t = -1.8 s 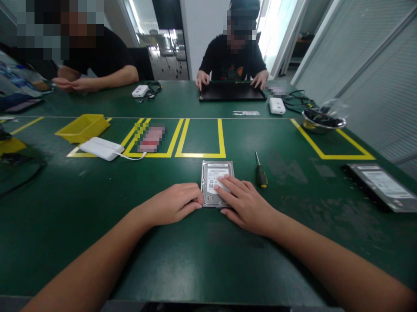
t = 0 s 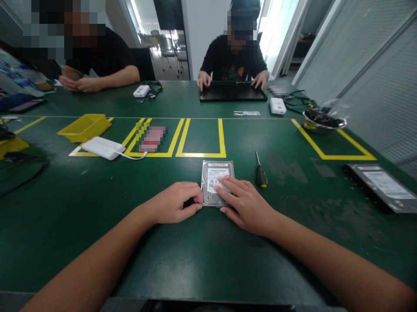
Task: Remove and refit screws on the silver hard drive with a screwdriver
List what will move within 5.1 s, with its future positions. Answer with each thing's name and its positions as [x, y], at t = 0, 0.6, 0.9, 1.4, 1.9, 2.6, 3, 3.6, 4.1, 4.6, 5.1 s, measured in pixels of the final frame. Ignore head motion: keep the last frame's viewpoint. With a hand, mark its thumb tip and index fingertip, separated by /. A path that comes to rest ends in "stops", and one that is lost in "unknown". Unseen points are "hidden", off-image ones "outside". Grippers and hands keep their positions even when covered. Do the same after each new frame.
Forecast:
green and yellow screwdriver: [261, 173] [261, 173] [261, 173] [261, 173] [261, 173] [257, 167] [260, 160] [234, 163] [202, 188] [200, 185] [200, 185]
right hand: [224, 208]/[216, 189] [224, 209]/[216, 193] [223, 209]/[216, 193] [222, 209]/[216, 193] [248, 180]/[247, 172] [257, 178]/[259, 172] [263, 160]/[267, 153] [247, 141]/[239, 130] [198, 187]/[197, 174] [198, 182]/[197, 174] [198, 182]/[198, 173]

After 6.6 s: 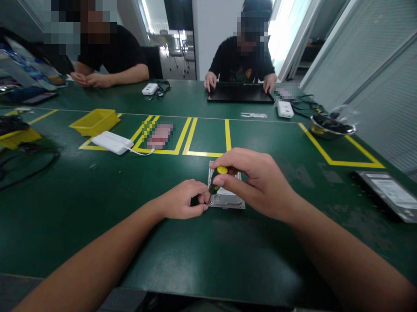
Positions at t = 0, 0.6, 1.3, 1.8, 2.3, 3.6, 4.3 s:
green and yellow screwdriver: [217, 180] [214, 188] [213, 189] [213, 189] [215, 191] [213, 186] [211, 187]
right hand: [213, 183]/[210, 170] [218, 190]/[206, 178] [216, 191]/[204, 181] [222, 186]/[207, 181] [216, 189]/[209, 190] [220, 184]/[201, 179] [221, 186]/[204, 181]

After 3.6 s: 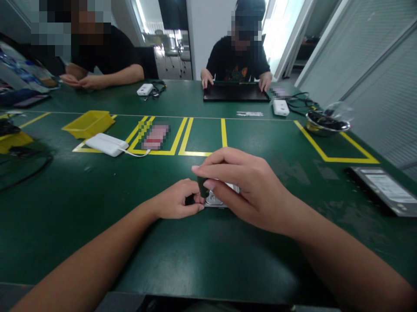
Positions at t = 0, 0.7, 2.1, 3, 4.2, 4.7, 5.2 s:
green and yellow screwdriver: [203, 186] [202, 187] [204, 189] [204, 190] [205, 184] [203, 192] [204, 196]
right hand: [211, 184]/[192, 179] [213, 185]/[195, 181] [213, 186]/[197, 187] [218, 186]/[192, 184] [200, 188]/[199, 182] [214, 190]/[186, 184] [219, 195]/[185, 188]

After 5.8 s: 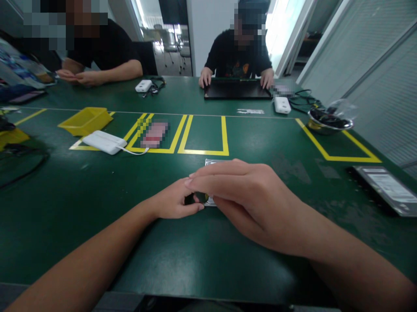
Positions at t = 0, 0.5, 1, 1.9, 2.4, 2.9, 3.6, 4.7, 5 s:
green and yellow screwdriver: [204, 197] [203, 191] [203, 197] [202, 190] [203, 186] [263, 156] [260, 162] [254, 166] [254, 168]
right hand: [216, 196]/[188, 195] [205, 195]/[199, 200] [213, 196]/[191, 197] [199, 197]/[194, 193] [204, 193]/[192, 175] unknown

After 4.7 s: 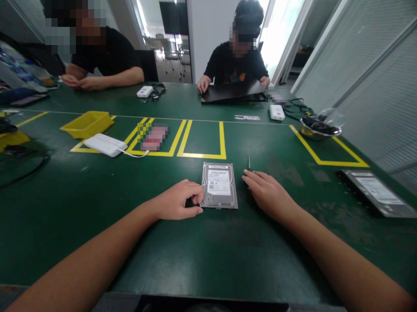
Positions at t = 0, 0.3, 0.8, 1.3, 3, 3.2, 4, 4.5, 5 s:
left hand: [201, 211]/[199, 205] [200, 211]/[199, 206] [201, 199]/[199, 203] [187, 182]/[185, 181] unknown
right hand: [252, 187]/[243, 178] [253, 189]/[243, 177] [250, 190]/[242, 178] [247, 191]/[241, 179] stops

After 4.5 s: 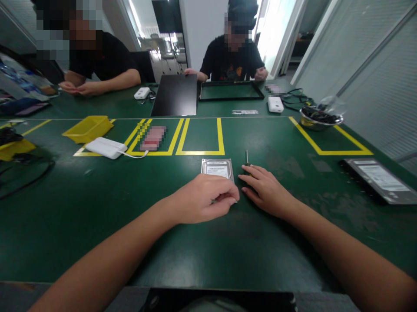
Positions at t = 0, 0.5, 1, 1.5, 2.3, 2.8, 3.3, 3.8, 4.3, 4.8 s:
left hand: [232, 201]/[234, 204] [223, 190]/[222, 193] [217, 182]/[217, 186] [219, 186]/[220, 189] [229, 201]/[230, 202] [228, 201]/[231, 202] [235, 202]/[234, 203] stops
right hand: [245, 188]/[239, 177] [245, 187]/[238, 177] [237, 206]/[236, 174] [234, 211]/[229, 179] [233, 205]/[227, 183] stops

